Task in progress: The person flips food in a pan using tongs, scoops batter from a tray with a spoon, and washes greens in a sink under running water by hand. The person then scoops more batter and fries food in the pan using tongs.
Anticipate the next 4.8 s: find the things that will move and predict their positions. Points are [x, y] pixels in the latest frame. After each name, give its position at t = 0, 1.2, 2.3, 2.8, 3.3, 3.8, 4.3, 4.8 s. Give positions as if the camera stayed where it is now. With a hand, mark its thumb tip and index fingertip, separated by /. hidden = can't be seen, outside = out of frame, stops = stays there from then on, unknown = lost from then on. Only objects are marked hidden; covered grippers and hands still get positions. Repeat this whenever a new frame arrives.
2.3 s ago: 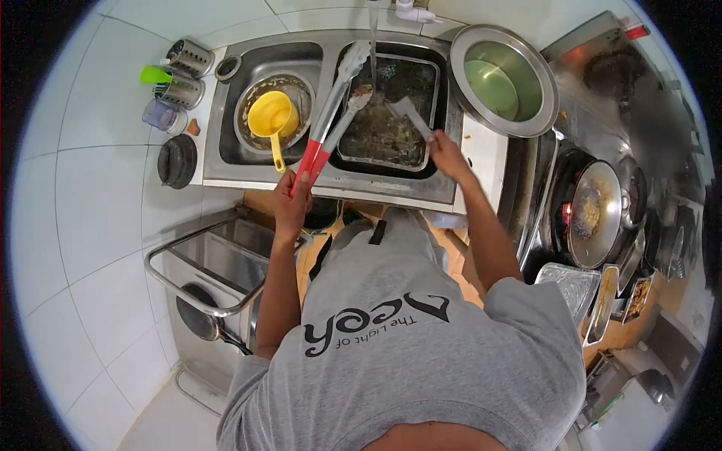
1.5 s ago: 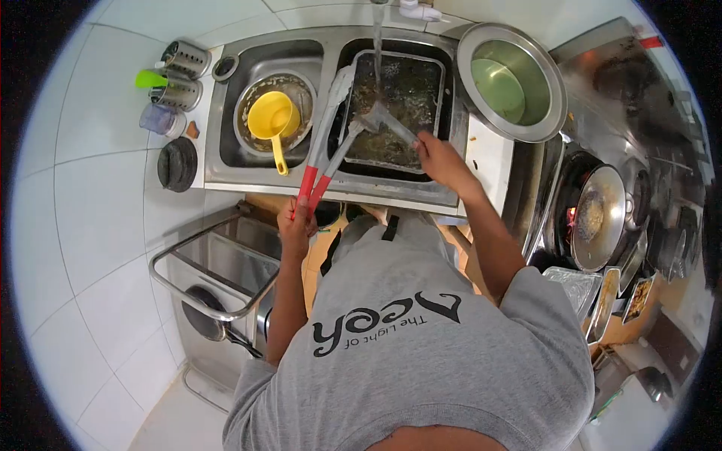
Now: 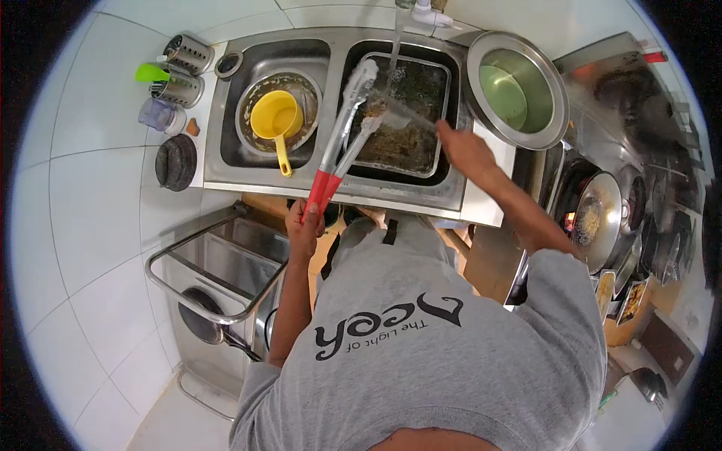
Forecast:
red-handled metal tongs: [344, 141] [320, 142] [336, 194] [338, 190] stops
flat metal scraper: [408, 114] [399, 134] stops
small dark scouring pad: hidden [414, 68] [347, 167] [352, 160] [359, 145] [363, 148] [383, 131] [361, 150]
left hand: [312, 203]/[311, 217] [302, 202]/[303, 218] [336, 239]/[329, 249] [332, 236]/[324, 246] [333, 233]/[324, 244] [332, 228]/[324, 238] [334, 232]/[327, 244] [314, 229]/[325, 233]
right hand: [444, 137]/[446, 130] [415, 77]/[417, 67] [362, 174]/[355, 171] [358, 166]/[359, 164] [361, 148]/[362, 144] [364, 146]/[363, 141] [380, 133]/[379, 127] [358, 153]/[360, 146]

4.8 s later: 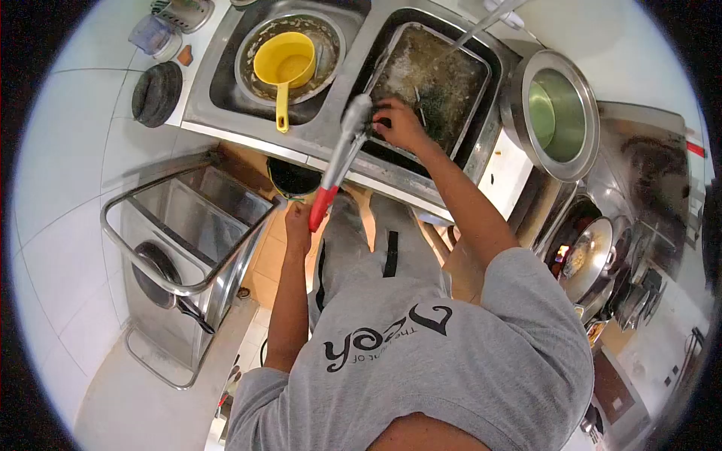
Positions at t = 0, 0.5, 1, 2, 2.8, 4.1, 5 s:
red-handled metal tongs: [342, 161] [367, 172] [355, 173] [365, 170] [365, 166] [318, 161] [357, 169]
small dark scouring pad: [378, 123] [358, 125] [362, 120] [387, 106] [366, 111] hidden hidden
clump of dark greens: [434, 105] [434, 105] [434, 105] [434, 105] [434, 105] [433, 109] [420, 99]
left hand: [300, 200]/[312, 207] [354, 192]/[356, 191] [331, 192]/[339, 192] [330, 195]/[335, 197] [333, 192]/[338, 192] [296, 199]/[305, 197] [328, 194]/[337, 199]
right hand: [374, 126]/[378, 118] [363, 139]/[373, 128] [364, 133]/[366, 105] [384, 112]/[390, 100] [379, 118]/[375, 110] [410, 114]/[409, 98] [422, 106]/[430, 96]

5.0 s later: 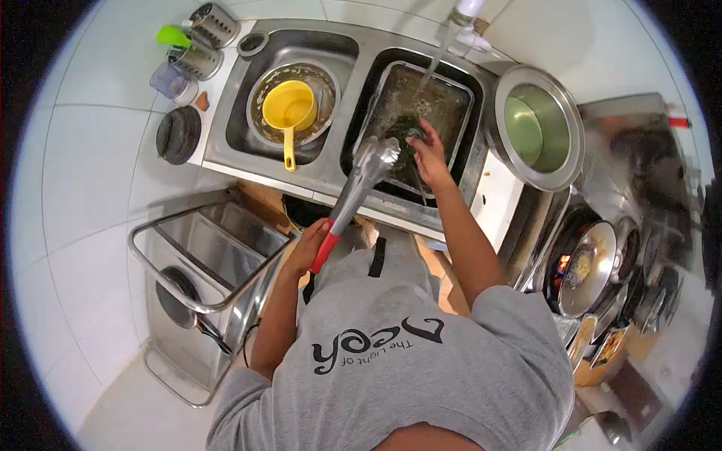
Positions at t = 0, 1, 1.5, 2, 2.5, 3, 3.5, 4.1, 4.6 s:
red-handled metal tongs: [351, 200] [364, 198] [355, 197] [349, 196] [353, 202] [361, 208] [374, 158] [386, 149] [385, 144]
clump of dark greens: [406, 133] [378, 132] [367, 133] [362, 139] [364, 143] [371, 138] hidden hidden hidden
left hand: [327, 222]/[336, 227] [339, 216]/[344, 222] [327, 217]/[334, 222] [327, 218]/[333, 219] [331, 222]/[339, 227] [340, 231]/[343, 231] [366, 188]/[377, 193] [379, 173]/[389, 180] [377, 175]/[390, 178]
right hand: [408, 139]/[416, 128] [375, 147]/[376, 137] [367, 149]/[367, 135] [364, 158]/[363, 147] [366, 163]/[365, 150] [396, 146]/[395, 130] [406, 120]/[412, 105] [402, 105]/[400, 105] [400, 103]/[397, 107]

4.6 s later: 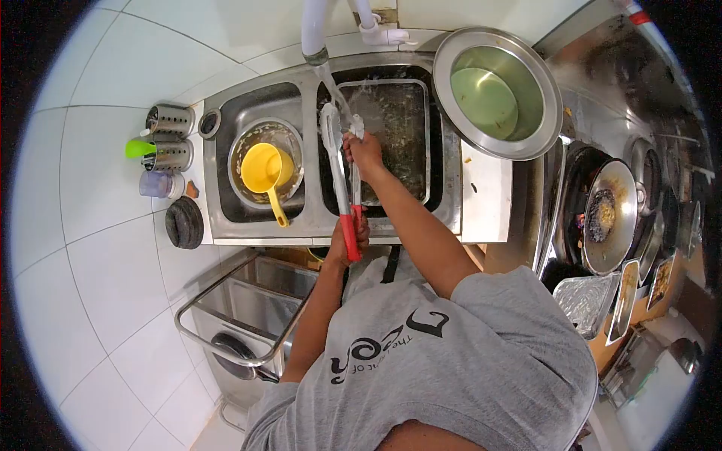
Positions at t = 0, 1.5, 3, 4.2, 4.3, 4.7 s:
red-handled metal tongs: [347, 180] [355, 192] [325, 326] [462, 360] [490, 362] [512, 397]
left hand: [350, 212]/[364, 210] [360, 224]/[371, 221] [307, 326]/[344, 326] [466, 360]/[465, 365] [488, 370]/[483, 374] [515, 402]/[505, 396]
right hand: [346, 134]/[346, 138] [370, 137]/[375, 131] [436, 334]/[439, 321] [555, 368]/[554, 365] [562, 371]/[561, 366] [528, 408]/[530, 381]

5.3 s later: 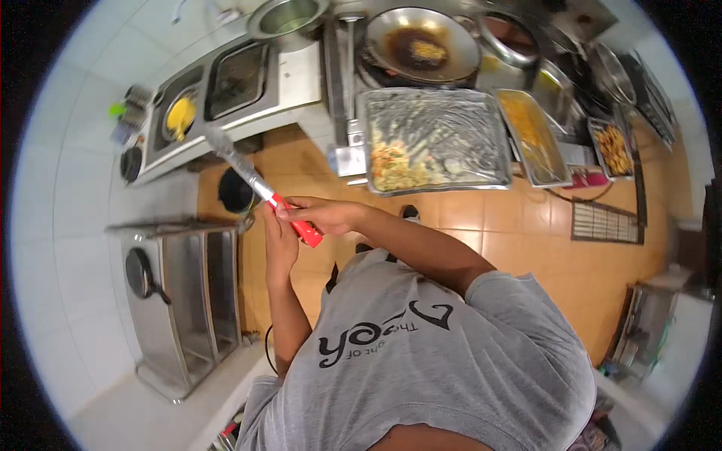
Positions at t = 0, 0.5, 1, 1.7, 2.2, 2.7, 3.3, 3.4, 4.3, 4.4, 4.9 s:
red-handled metal tongs: [262, 188] [475, 58] [462, 51] [464, 53] [442, 37] [459, 67] [320, 101] [287, 113] [245, 71] [246, 72] [236, 74]
left hand: [278, 206]/[285, 205] [317, 149]/[318, 153] [331, 176]/[330, 178] [324, 187]/[321, 181] [287, 224]/[277, 217] [275, 240]/[269, 234] [276, 262]/[275, 261] [270, 272]/[269, 270] [218, 266]/[217, 265] [213, 260]/[212, 258] [204, 248]/[204, 246]
right hand: [283, 212]/[274, 209] [510, 91]/[509, 64] [495, 66]/[486, 50] [484, 61]/[485, 73] [461, 44]/[457, 58] [473, 75]/[472, 91] [332, 108]/[324, 121] [301, 124]/[297, 136] [253, 81]/[259, 77] [256, 81]/[261, 78] [245, 83]/[256, 87]

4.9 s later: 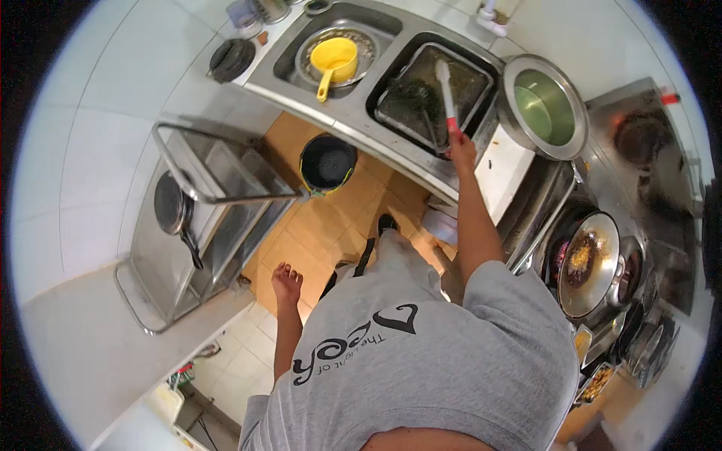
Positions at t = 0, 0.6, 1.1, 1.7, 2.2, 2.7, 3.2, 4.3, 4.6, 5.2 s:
red-handled metal tongs: [448, 101] [434, 117] stops
red-handled metal tongs: [190, 365] [190, 365] [190, 365] [190, 365] [188, 364] [181, 376] [186, 417] [453, 389] [418, 348] [433, 337]
left hand: [282, 269]/[283, 264] [270, 291]/[280, 286] [268, 335]/[275, 333] [264, 370]/[267, 371] [182, 370]/[184, 369] [172, 385]/[169, 381] [168, 431]/[162, 429] [411, 412]/[419, 396] [407, 344]/[411, 346] [438, 353]/[440, 347]
right hand: [451, 129]/[453, 137] [358, 216]/[366, 203] [346, 341]/[351, 337] [326, 371]/[321, 365] [256, 373]/[254, 370] [263, 367]/[266, 364] [296, 363]/[298, 358] [433, 419]/[434, 407] [411, 379]/[406, 371] [425, 377]/[421, 367]

